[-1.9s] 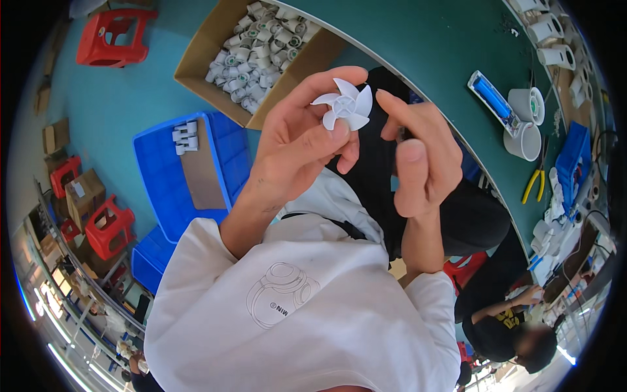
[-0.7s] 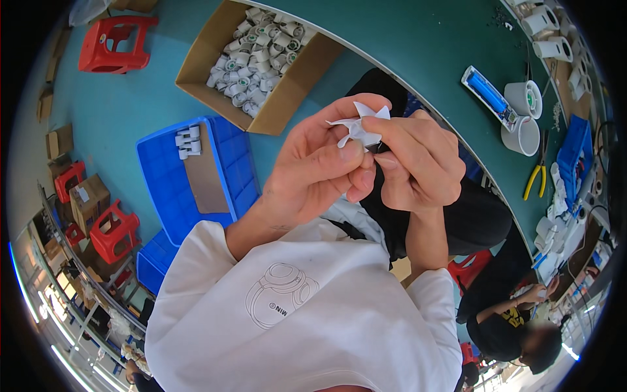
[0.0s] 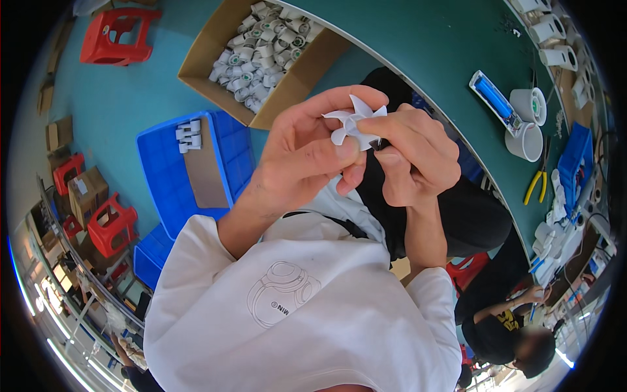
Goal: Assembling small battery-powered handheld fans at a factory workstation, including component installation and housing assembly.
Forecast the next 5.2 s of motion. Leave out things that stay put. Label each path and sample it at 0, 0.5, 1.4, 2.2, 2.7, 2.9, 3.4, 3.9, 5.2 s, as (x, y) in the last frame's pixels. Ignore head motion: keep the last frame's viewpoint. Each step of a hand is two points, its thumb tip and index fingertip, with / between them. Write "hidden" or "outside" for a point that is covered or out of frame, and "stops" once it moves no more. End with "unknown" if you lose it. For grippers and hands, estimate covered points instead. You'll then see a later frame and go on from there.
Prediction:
white plastic fan impeller: (354, 122) (328, 110) (352, 107) (369, 122) (366, 123) (359, 121) (323, 128) (317, 148) hidden
black craft knife: (380, 144) (394, 106) (384, 144) (389, 146) (391, 148) (388, 142) (391, 92) (395, 63) (555, 163)
left hand: (351, 142)/(374, 94) (318, 134)/(346, 87) (345, 124)/(367, 82) (359, 135)/(389, 101) (361, 144)/(388, 103) (355, 140)/(376, 97) (304, 145)/(330, 83) (294, 161)/(332, 90) unknown
right hand: (373, 147)/(364, 121) (380, 114)/(370, 87) (389, 145)/(385, 107) (377, 145)/(381, 117) (382, 148)/(378, 121) (382, 145)/(368, 120) (352, 99)/(345, 89) (350, 70)/(350, 78) (548, 179)/(557, 166)

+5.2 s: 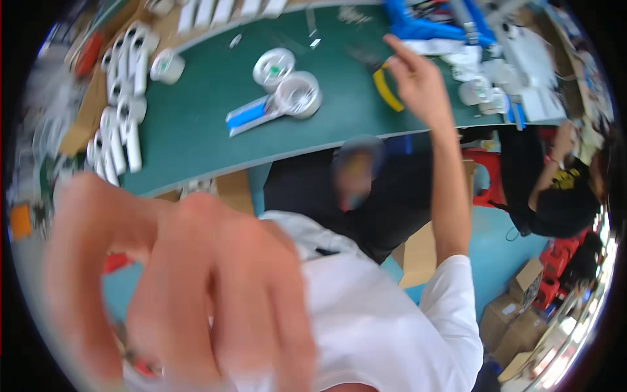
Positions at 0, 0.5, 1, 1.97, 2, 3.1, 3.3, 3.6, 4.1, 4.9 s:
white plastic fan impeller: hidden (218, 24) (258, 43) (256, 39) (256, 39) (279, 58) (277, 61) (275, 61) (274, 60) (284, 59)
white cylindrical motor housing with green board: (274, 69) (274, 69) (274, 69) (274, 69) (274, 69) (298, 69) stops
left hand: (137, 351)/(97, 329) (208, 39)/outside (261, 55)/(249, 35) (245, 45)/(248, 36) (246, 47)/(249, 38) (263, 73)/(268, 60) (263, 73)/(268, 64) (266, 71)/(270, 64) (264, 76)/(272, 64) (273, 81)/(272, 56)
right hand: (393, 61)/(387, 40) (373, 55)/(371, 38) (285, 51)/(283, 32) (262, 99)/(267, 55) (265, 99)/(269, 57) (292, 100)/(307, 49) (294, 99)/(308, 49) (293, 99)/(310, 49) (292, 97)/(314, 49) (296, 90)/(309, 45)

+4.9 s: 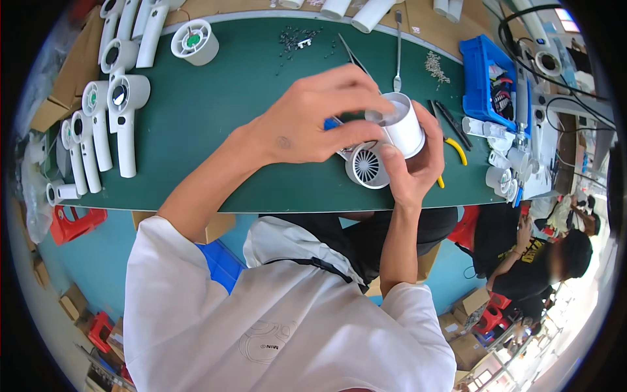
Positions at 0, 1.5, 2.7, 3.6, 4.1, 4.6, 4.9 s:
white cylindrical motor housing with green board: (397, 125) (373, 144) (382, 84) hidden hidden (413, 109) (403, 98)
white fan body with blue battery: (349, 149) (346, 108) (311, 83) (127, 339) (68, 321) (327, 93) (333, 84)
left hand: (370, 138)/(381, 107) (348, 123)/(358, 107) (362, 119)/(356, 57) unknown
right hand: (379, 148)/(414, 106) (370, 178)/(383, 129) (366, 131)/(400, 65) (399, 105)/(413, 63) (402, 95)/(411, 62) (379, 155)/(409, 55) (384, 102)/(406, 57)

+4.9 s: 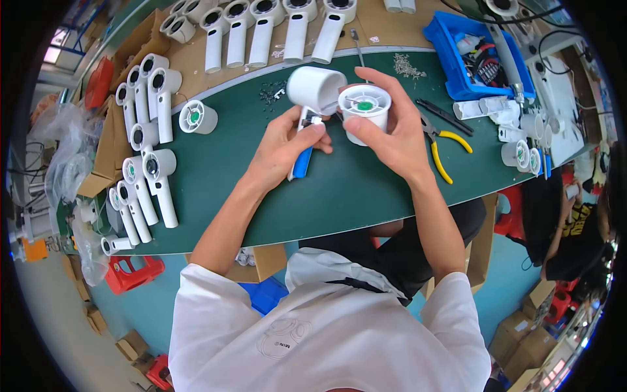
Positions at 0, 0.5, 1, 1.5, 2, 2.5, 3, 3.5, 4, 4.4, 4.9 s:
white cylindrical motor housing with green board: (364, 112) (362, 124) (371, 159) (367, 168) (375, 150) (347, 141) (339, 122) (340, 123) (346, 121) (344, 124) (361, 155)
white fan body with blue battery: (310, 121) (315, 115) (324, 124) (326, 127) (327, 131) (336, 147) (333, 135) (331, 135) (322, 138) (319, 133) (326, 170)
left hand: (322, 122)/(326, 117) (326, 128)/(311, 110) (328, 142)/(319, 126) (326, 143)/(321, 130) (334, 145)/(319, 127) (333, 159)/(320, 149) (329, 151)/(326, 131) (323, 149)/(324, 131) (312, 149)/(309, 143) (321, 149)/(316, 139) (327, 150)/(332, 128)
right hand: (348, 122)/(358, 73) (344, 139)/(356, 86) (366, 168)/(363, 130) (354, 159)/(360, 139) (359, 171)/(381, 122) (359, 165)/(327, 121) (343, 154)/(327, 106) (342, 151)/(336, 113) (348, 145)/(344, 96) (348, 155)/(355, 83) (362, 189)/(365, 123)

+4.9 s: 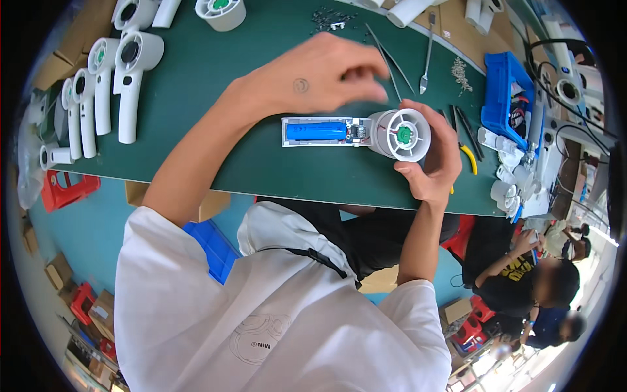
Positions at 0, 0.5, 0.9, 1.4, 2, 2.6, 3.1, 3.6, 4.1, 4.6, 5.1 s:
white cylindrical motor housing with green board: (403, 134) (403, 111) (402, 110) (400, 108) (409, 122) (406, 116) (411, 124) (406, 121) (409, 124) (405, 131) (392, 122)
white fan body with blue battery: (351, 131) (359, 134) (389, 159) (371, 139) (380, 148) (384, 153) (388, 155) (384, 155) (393, 158) (398, 164) (387, 157)
metal tweezers: (390, 61) (403, 15) (483, 148) (385, 155) (392, 140) (394, 149) (396, 148) (392, 149) (427, 171) (403, 176) (402, 163)
left hand: (364, 110)/(377, 90) (388, 37)/(391, 16) (435, 164)/(449, 146) (394, 131)/(420, 87) (395, 135)/(439, 86) (382, 126)/(428, 89) (378, 145)/(432, 106) (389, 141)/(431, 106) (398, 154)/(435, 109) (394, 159)/(435, 102) (372, 146)/(414, 100)
right hand: (388, 168)/(421, 105) (409, 141)/(430, 86) (471, 169)/(485, 129) (390, 167)/(385, 158) (392, 147)/(387, 144) (393, 151)/(391, 142) (394, 152)/(392, 145) (397, 154)/(397, 145) (407, 169)/(416, 153) (398, 162)/(402, 150) (394, 155)/(403, 150)

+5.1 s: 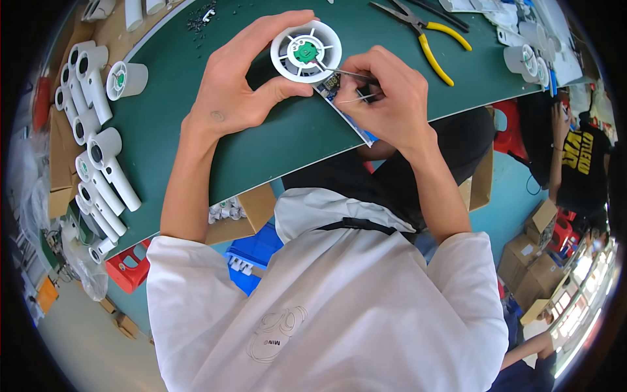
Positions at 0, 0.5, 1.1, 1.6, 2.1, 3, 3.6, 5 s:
white cylindrical motor housing with green board: (306, 52) (298, 50) (306, 54) (316, 62) (317, 61) (320, 54) (305, 58) (307, 60)
metal tweezers: (357, 84) (354, 74) (366, 73) (360, 93) (368, 91) (383, 77) (352, 86) (359, 98)
left hand: (308, 88)/(308, 16) (313, 81)/(293, 7) (315, 88)/(313, 20) (320, 97)/(325, 32) (324, 95)/(323, 31) (332, 88)/(330, 19) (312, 90)/(310, 24) (315, 93)/(317, 29)
right hand: (348, 80)/(349, 70) (344, 72)/(349, 62) (349, 75)/(347, 68) (355, 83)/(356, 78) (360, 82)/(358, 76) (368, 70)/(371, 69) (345, 84)/(346, 78) (351, 86)/(346, 78)

